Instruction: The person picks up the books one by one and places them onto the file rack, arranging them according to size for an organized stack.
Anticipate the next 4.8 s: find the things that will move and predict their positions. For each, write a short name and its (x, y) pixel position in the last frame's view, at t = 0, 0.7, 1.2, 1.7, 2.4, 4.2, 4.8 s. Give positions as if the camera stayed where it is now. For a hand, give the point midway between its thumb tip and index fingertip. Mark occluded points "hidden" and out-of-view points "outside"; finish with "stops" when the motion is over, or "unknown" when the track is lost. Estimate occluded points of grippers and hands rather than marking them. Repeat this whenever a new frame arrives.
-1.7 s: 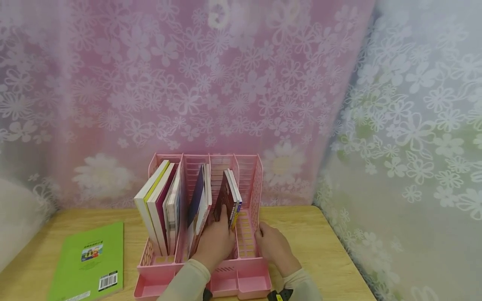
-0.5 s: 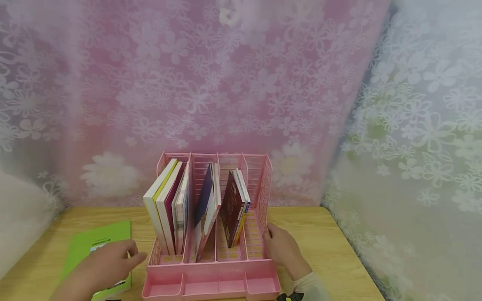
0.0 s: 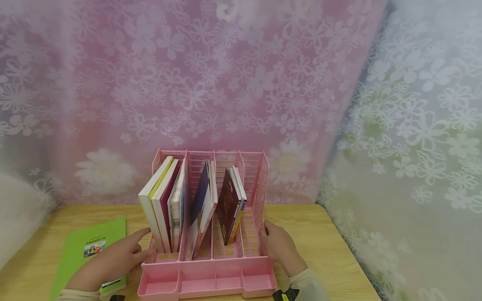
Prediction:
left hand: (159, 238) (160, 239) (160, 238) (160, 239) (161, 239) (125, 246) (126, 264)

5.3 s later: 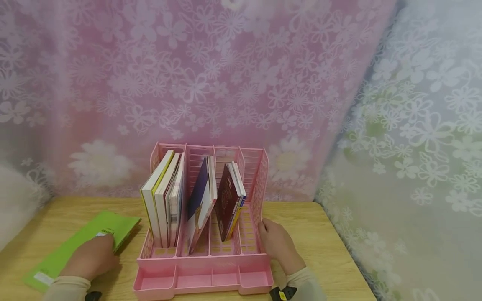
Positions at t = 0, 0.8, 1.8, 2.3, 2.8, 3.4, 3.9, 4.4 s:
green paperback book: (90, 246) (94, 237) (120, 204) (123, 214) (130, 213) stops

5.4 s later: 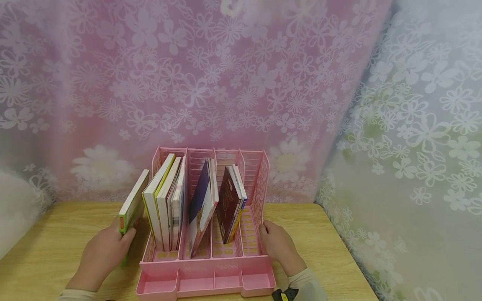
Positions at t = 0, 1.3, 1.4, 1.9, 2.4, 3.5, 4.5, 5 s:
green paperback book: (134, 214) (125, 214) (125, 214) (126, 214) (126, 214) (125, 214) (97, 192) (82, 218)
left hand: (136, 223) (130, 217) (130, 217) (131, 216) (130, 217) (130, 218) (105, 203) (103, 233)

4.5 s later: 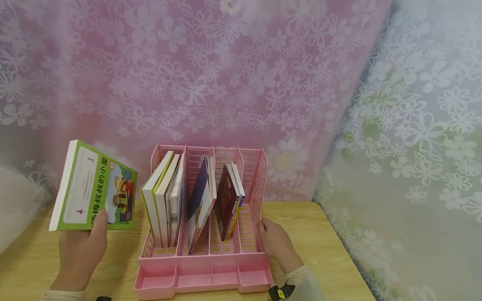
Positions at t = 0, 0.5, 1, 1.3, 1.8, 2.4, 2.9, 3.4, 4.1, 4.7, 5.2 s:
green paperback book: (96, 188) (81, 214) (160, 220) (199, 222) (215, 202) (229, 194) (231, 202) (228, 204) (229, 204) (229, 199) (226, 195)
left hand: (104, 199) (102, 229) unknown

